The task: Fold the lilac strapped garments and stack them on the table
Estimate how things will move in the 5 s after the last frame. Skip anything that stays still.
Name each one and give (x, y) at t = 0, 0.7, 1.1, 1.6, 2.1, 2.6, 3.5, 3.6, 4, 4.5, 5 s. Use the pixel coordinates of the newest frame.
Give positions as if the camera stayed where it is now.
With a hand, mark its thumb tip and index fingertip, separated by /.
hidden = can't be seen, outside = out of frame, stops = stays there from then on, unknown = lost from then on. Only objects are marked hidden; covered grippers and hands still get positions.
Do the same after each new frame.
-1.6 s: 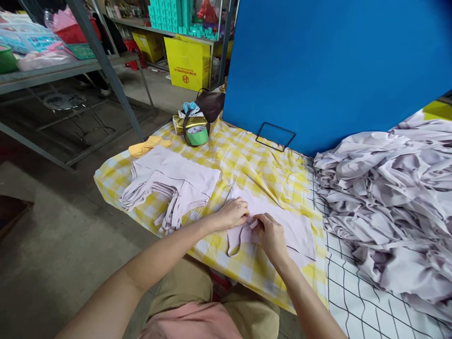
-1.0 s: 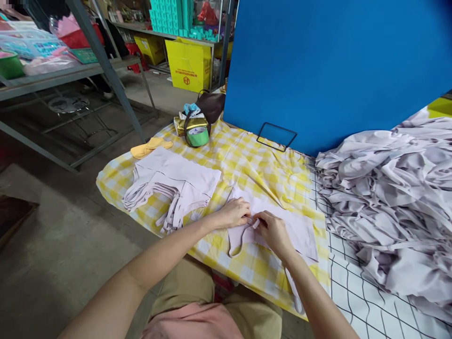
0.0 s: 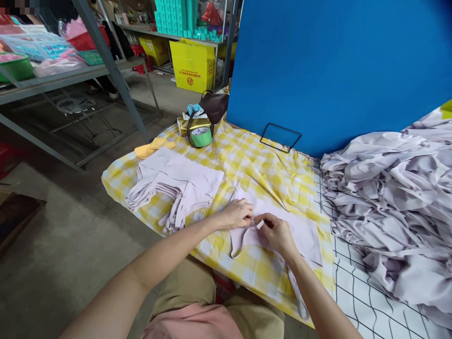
lilac strapped garment: (288, 226) (288, 225) (287, 223) (283, 221) (282, 219) (279, 216) (281, 217) stops

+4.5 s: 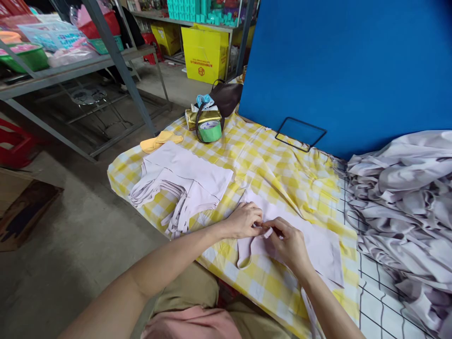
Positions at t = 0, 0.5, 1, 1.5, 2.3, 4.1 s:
lilac strapped garment: (299, 227) (300, 228) (302, 232) (297, 244) (287, 238) outside
left hand: (266, 231)/(257, 231) (265, 231)/(256, 232) (267, 232)/(259, 231) (248, 226)/(262, 231) (244, 199)/(245, 200) (245, 244)/(248, 244)
right hand: (273, 232)/(262, 229) (274, 232)/(262, 231) (271, 229)/(265, 228) (252, 294)/(236, 282) (332, 242)/(342, 250) outside

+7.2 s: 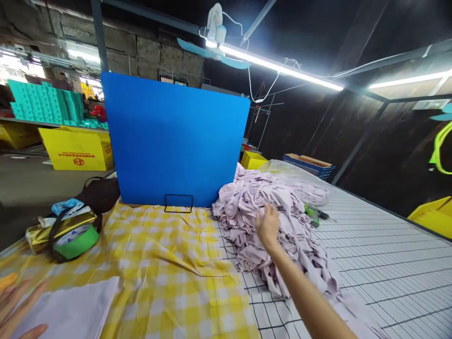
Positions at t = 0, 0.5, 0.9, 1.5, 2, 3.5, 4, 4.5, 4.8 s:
lilac strapped garment: hidden (282, 213) (233, 320) (187, 327) outside outside (191, 320) outside outside
right hand: (256, 216)/(258, 204) (282, 203)/(281, 211) outside (220, 328)/outside (185, 336)/outside unknown

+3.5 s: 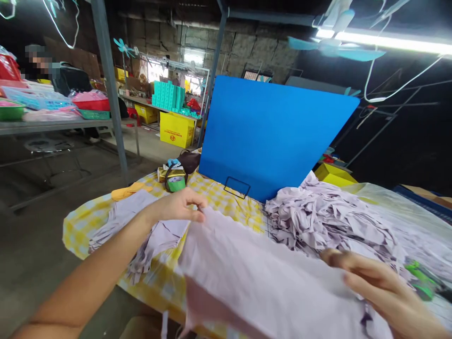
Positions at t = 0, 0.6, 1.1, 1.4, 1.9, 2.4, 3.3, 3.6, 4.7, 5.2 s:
lilac strapped garment: (265, 282) (236, 260) (253, 303) (230, 286) (230, 287) (232, 285) (229, 270) (228, 266) (224, 266) (223, 265)
left hand: (206, 223)/(200, 223) (207, 227)/(209, 229) (196, 247)/(188, 241) (211, 247)/(203, 241) (210, 246)/(208, 240) (207, 244)/(209, 235) (210, 265)/(217, 248) (230, 286)/(239, 268) (254, 323)/(260, 300) unknown

